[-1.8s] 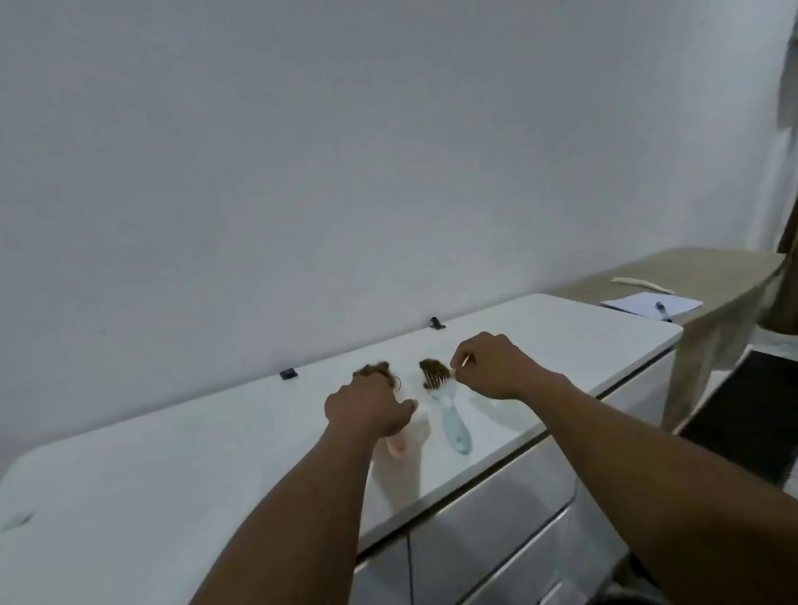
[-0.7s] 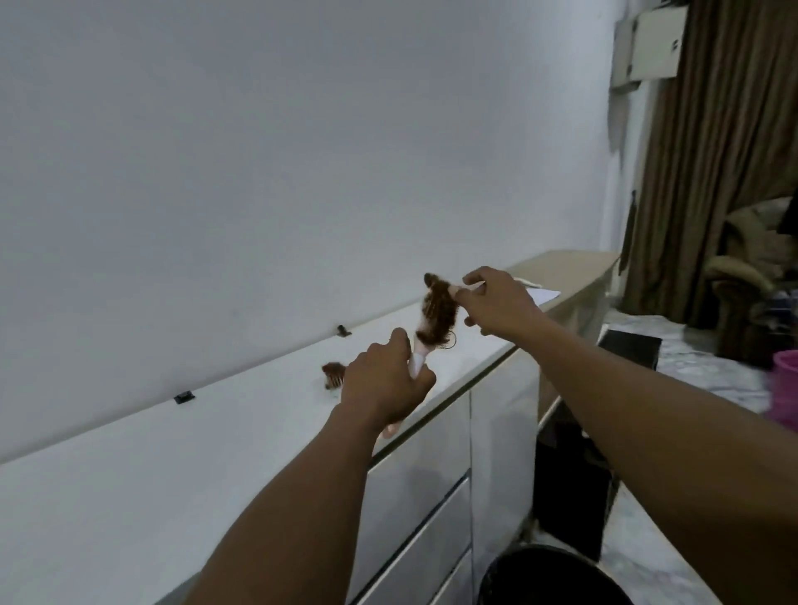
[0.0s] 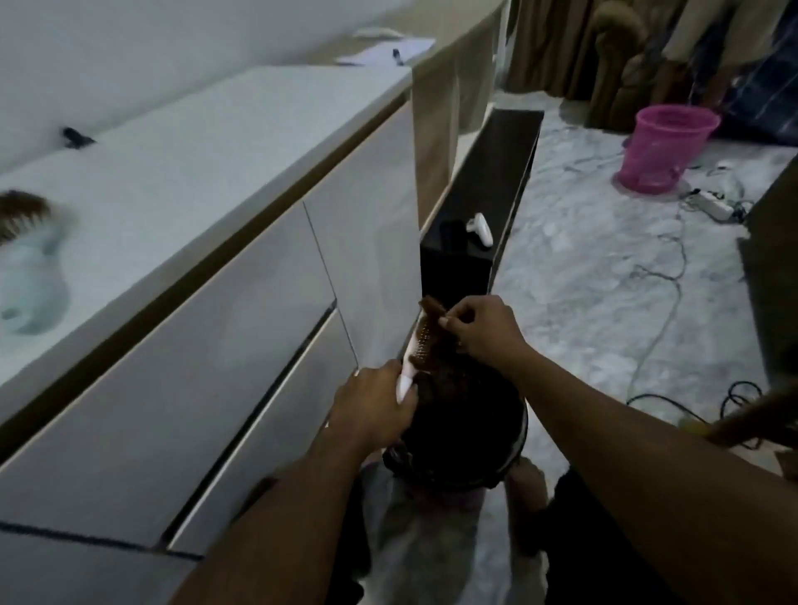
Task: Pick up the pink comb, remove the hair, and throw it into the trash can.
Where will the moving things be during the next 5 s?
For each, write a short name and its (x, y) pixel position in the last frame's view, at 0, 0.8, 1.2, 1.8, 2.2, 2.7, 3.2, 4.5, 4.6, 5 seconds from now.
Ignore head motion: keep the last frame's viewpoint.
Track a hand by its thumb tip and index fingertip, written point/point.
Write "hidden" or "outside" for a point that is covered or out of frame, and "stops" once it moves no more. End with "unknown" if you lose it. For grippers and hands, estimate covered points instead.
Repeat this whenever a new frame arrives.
pink hairbrush: (408, 377) (413, 414) (419, 400) (422, 399) (425, 400) (422, 393) (430, 395) (417, 388) stops
curly brown hair clump: (431, 334) (433, 381) (437, 367) (438, 364) (442, 360) (447, 360) (455, 350) (462, 344) (464, 350) hidden
left hand: (419, 381)/(402, 380) (420, 417)/(409, 420) (427, 399)/(417, 407) (430, 397)/(421, 405) (432, 397)/(427, 401) (429, 390)/(420, 399) (437, 392)/(427, 400) (426, 386)/(415, 398) stops
right hand: (442, 321)/(448, 327) (429, 370)/(434, 364) (453, 361)/(454, 353) (445, 366)/(450, 365) (426, 370)/(441, 345) (451, 359)/(451, 357) (438, 354)/(446, 351) (448, 352)/(448, 353) (449, 362)/(452, 359) (444, 373)/(459, 370)

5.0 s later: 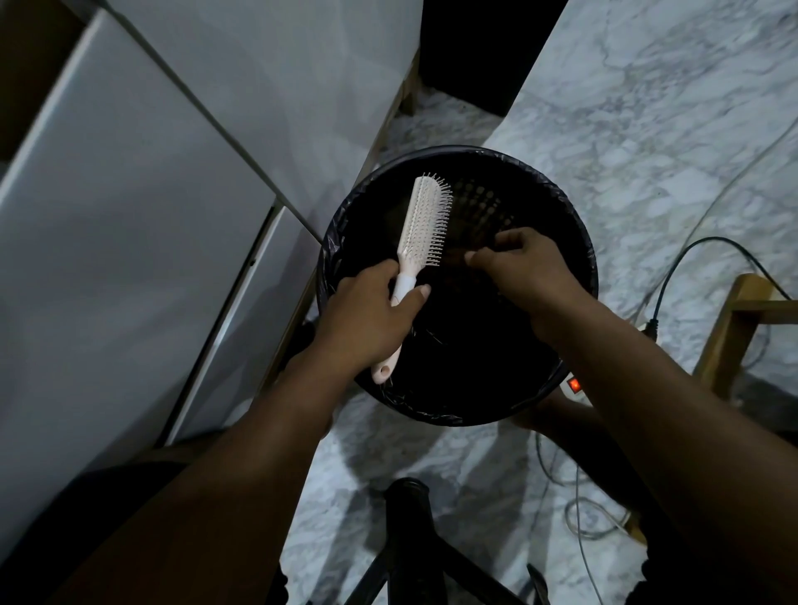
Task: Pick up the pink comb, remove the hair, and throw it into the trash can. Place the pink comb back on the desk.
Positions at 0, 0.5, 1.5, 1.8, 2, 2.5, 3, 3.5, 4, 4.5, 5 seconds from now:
pink hairbrush: (408, 277) (430, 287) (433, 280) (440, 283) (447, 292) (435, 296) (436, 307) (394, 309) (400, 237) hidden hidden
left hand: (427, 283)/(408, 298) (454, 292)/(445, 303) (459, 279)/(444, 298) (454, 290)/(440, 312) (461, 302)/(444, 318) (449, 306)/(436, 322) (453, 319)/(447, 324) (413, 319)/(390, 335) (497, 241)/(337, 351) unknown
right hand: (465, 247)/(489, 237) (452, 231)/(459, 251) (490, 195)/(454, 219) (462, 212)/(483, 197) (494, 202)/(490, 217) (437, 241)/(470, 214) (525, 206)/(513, 235) (473, 268)/(481, 263) (577, 160)/(580, 143) unknown

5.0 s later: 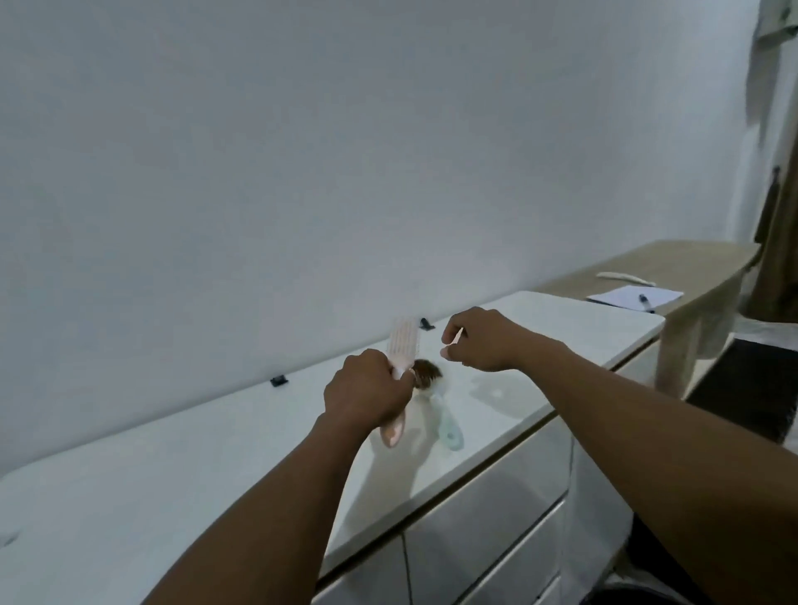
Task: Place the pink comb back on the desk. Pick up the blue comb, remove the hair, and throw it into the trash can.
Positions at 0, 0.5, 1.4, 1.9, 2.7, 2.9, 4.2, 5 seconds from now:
pink hairbrush: (399, 374) (364, 411) (362, 413) (362, 413) (362, 413) (362, 413) hidden hidden
light blue hairbrush: (438, 405) (438, 405) (438, 405) (452, 396) (703, 481) (711, 560) outside outside
brown hair clump: (425, 372) (425, 372) (425, 372) (437, 356) (703, 418) (718, 502) outside outside
left hand: (409, 371)/(388, 384) (368, 404)/(349, 408) (453, 380)/(418, 381) (454, 391)/(435, 391) (712, 485)/(677, 467) (714, 570)/(684, 550) outside outside
right hand: (442, 352)/(446, 346) (398, 373)/(406, 370) (462, 353)/(469, 354) (479, 363)/(486, 365) (706, 402)/(713, 421) (715, 494)/(729, 512) outside outside

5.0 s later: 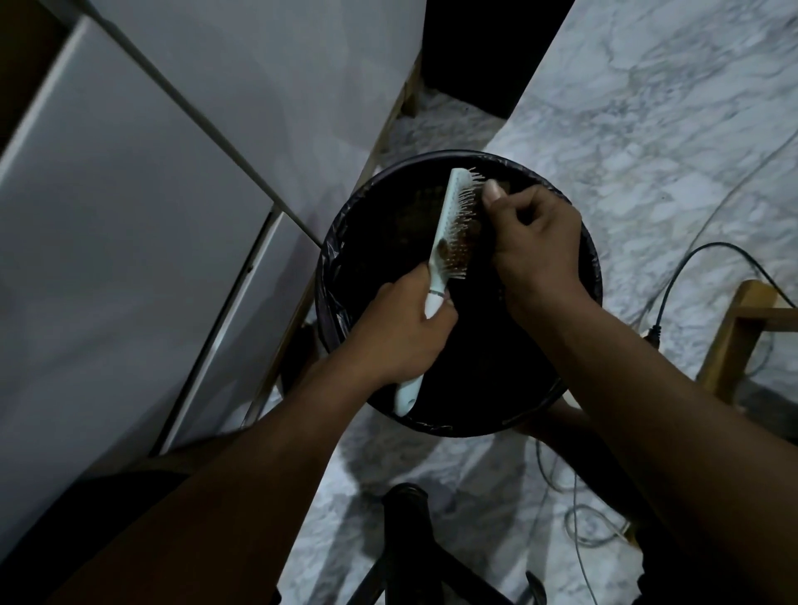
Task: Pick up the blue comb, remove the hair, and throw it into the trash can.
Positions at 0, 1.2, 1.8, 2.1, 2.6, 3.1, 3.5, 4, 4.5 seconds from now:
light blue hairbrush: (436, 292) (426, 280) (422, 279) (413, 278) (416, 271) (412, 273) (407, 271) (426, 275) (405, 273)
brown hair clump: (464, 237) (459, 228) (456, 238) (452, 219) (476, 214) (492, 206) hidden hidden hidden
left hand: (454, 295)/(444, 305) (443, 283)/(436, 291) (437, 282)/(430, 290) (428, 277)/(427, 278) (439, 276)/(427, 282) (428, 276)/(411, 294) (425, 273)/(411, 287) (444, 284)/(438, 287) (418, 281)/(407, 288)
right hand: (490, 182)/(496, 216) (477, 195)/(480, 206) (456, 206)/(461, 223) (426, 211)/(444, 195) (457, 217)/(456, 221) (483, 218)/(478, 207) (464, 260)/(465, 250) (437, 210)/(432, 261) (483, 214)/(490, 257)

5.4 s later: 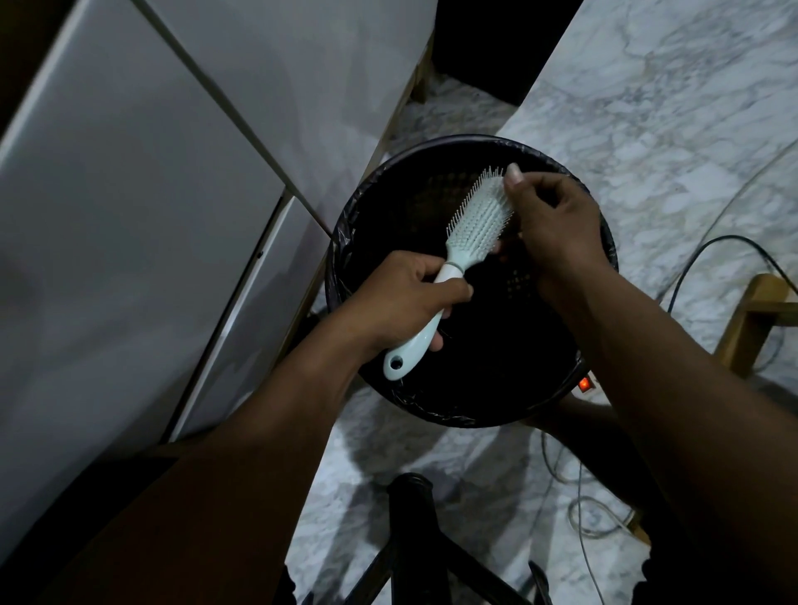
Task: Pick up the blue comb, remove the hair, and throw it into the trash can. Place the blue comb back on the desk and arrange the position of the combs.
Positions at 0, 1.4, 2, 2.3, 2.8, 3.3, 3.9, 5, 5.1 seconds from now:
light blue hairbrush: (451, 271) (421, 297) (404, 300) (425, 228) hidden hidden hidden hidden hidden
left hand: (466, 287)/(462, 296) (436, 310)/(429, 309) (426, 310)/(403, 311) (471, 216)/(391, 274) unknown
right hand: (507, 168)/(507, 190) (535, 195)/(519, 232) (464, 264)/(481, 241) (549, 186)/(565, 193) unknown

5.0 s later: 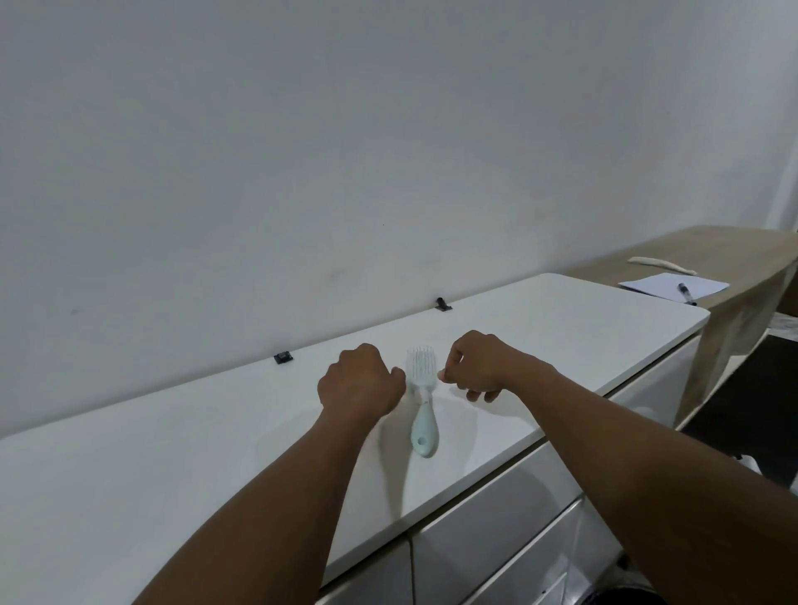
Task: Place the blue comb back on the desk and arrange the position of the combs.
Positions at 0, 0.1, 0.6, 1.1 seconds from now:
pink hairbrush: (370, 395) (370, 395) (362, 401) (286, 420)
light blue hairbrush: (424, 400) (424, 400) (426, 398) (347, 405)
left hand: (392, 366)/(372, 370) (377, 376)/(358, 376) (368, 398)/(348, 397) (298, 420)/(273, 425)
right hand: (441, 374)/(455, 377) (433, 387)/(455, 388) (415, 404)/(427, 403) (348, 409)/(363, 394)

